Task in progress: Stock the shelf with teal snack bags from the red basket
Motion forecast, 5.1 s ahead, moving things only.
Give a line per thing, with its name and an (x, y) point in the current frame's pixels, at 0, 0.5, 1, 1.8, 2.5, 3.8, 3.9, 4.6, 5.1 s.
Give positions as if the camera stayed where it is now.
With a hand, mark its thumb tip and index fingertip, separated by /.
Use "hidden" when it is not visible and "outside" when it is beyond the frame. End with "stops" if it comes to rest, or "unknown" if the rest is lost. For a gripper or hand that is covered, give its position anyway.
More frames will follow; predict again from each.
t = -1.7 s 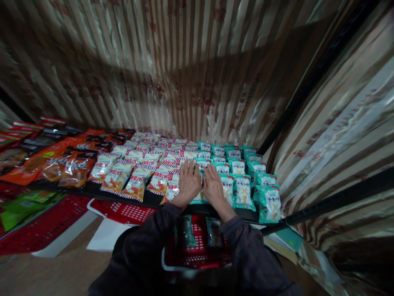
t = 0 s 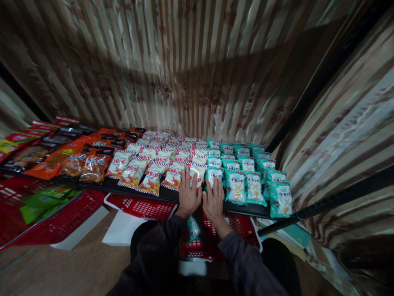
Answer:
left hand: (198, 187)/(196, 174) (201, 182)/(200, 172) (201, 181)/(201, 171) (201, 183)/(201, 172) (202, 184)/(202, 172) (162, 179)/(157, 169) (163, 179)/(157, 169) (159, 173)/(155, 165) (162, 174)/(157, 163)
right hand: (205, 192)/(206, 181) (207, 187)/(207, 177) (207, 189)/(209, 178) (207, 190)/(209, 179) (207, 191)/(208, 178) (166, 184)/(168, 171) (167, 183)/(169, 171) (167, 181)/(169, 170) (164, 182)/(168, 172)

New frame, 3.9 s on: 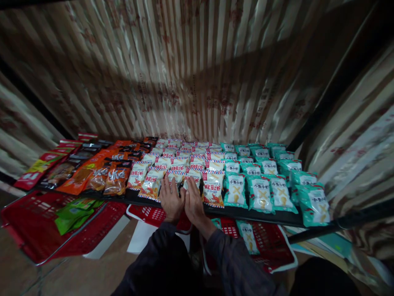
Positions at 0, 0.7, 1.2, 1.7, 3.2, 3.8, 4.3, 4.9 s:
left hand: (181, 188)/(175, 177) (177, 182)/(172, 173) (180, 182)/(174, 172) (179, 181)/(172, 172) (179, 184)/(171, 172) (182, 186)/(177, 173) (240, 207)/(243, 192) (239, 202)/(242, 188)
right hand: (187, 192)/(187, 179) (187, 189)/(187, 177) (183, 191)/(186, 180) (182, 192)/(187, 181) (182, 193)/(186, 181) (185, 195)/(189, 182) (248, 201)/(249, 187) (252, 199)/(253, 186)

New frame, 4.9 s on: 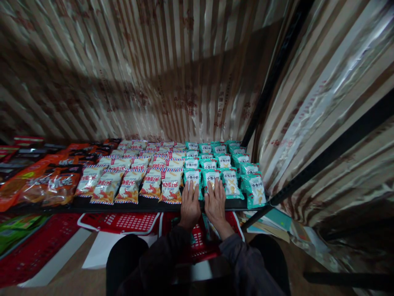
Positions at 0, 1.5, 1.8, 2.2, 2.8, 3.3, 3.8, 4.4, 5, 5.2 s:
left hand: (196, 198)/(198, 185) (200, 170)/(197, 162) (203, 169)/(200, 161) (212, 172)/(210, 163) (220, 185)/(220, 174) (226, 196)/(228, 184) (225, 192)/(227, 182) (226, 189)/(228, 181) (226, 185)/(228, 178) (226, 183)/(228, 175)
right hand: (207, 194)/(208, 181) (210, 168)/(210, 162) (214, 164)/(214, 158) (216, 161)/(216, 157) (225, 177)/(226, 167) (229, 191)/(228, 179) (225, 187)/(225, 177) (226, 179)/(226, 172) (229, 180)/(228, 173) (228, 177)/(227, 170)

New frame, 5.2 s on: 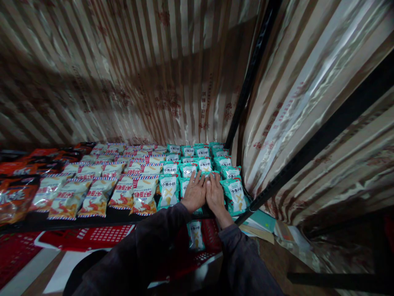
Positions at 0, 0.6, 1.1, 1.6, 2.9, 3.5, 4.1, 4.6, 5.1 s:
left hand: (206, 189)/(209, 180) (202, 191)/(205, 181) (204, 187)/(207, 177) (205, 186)/(208, 177) (203, 188)/(205, 178) (197, 201)/(198, 188) (196, 203)/(197, 189) (198, 200)/(198, 186) (196, 192)/(198, 179)
right hand: (208, 182)/(209, 174) (206, 183)/(207, 176) (209, 183)/(208, 175) (210, 183)/(209, 175) (205, 188)/(207, 176) (200, 201)/(200, 188) (197, 201)/(196, 190) (200, 200)/(198, 187) (197, 193)/(197, 180)

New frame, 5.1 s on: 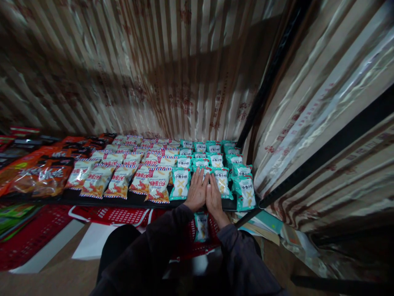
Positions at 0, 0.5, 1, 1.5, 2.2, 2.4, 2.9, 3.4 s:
left hand: (207, 185)/(210, 173) (207, 187)/(208, 174) (206, 187)/(207, 175) (206, 189)/(207, 175) (189, 188)/(191, 176) (188, 187)/(189, 176) (197, 188)/(198, 176) (224, 194)/(222, 183)
right hand: (208, 186)/(209, 174) (206, 188)/(208, 176) (206, 189)/(209, 177) (206, 190)/(208, 177) (188, 197)/(190, 182) (188, 197)/(190, 182) (213, 192)/(216, 179) (224, 188)/(225, 177)

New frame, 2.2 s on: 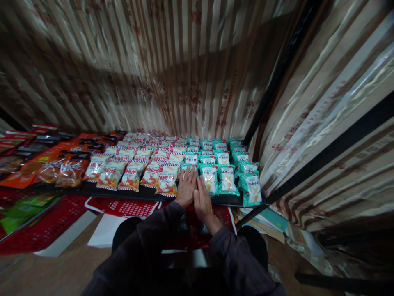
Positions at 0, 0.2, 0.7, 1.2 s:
left hand: (196, 183)/(197, 172) (195, 182)/(196, 172) (204, 183)/(204, 172) (230, 189)/(228, 179)
right hand: (195, 191)/(197, 177) (195, 191)/(197, 177) (219, 187)/(222, 174) (229, 184)/(231, 174)

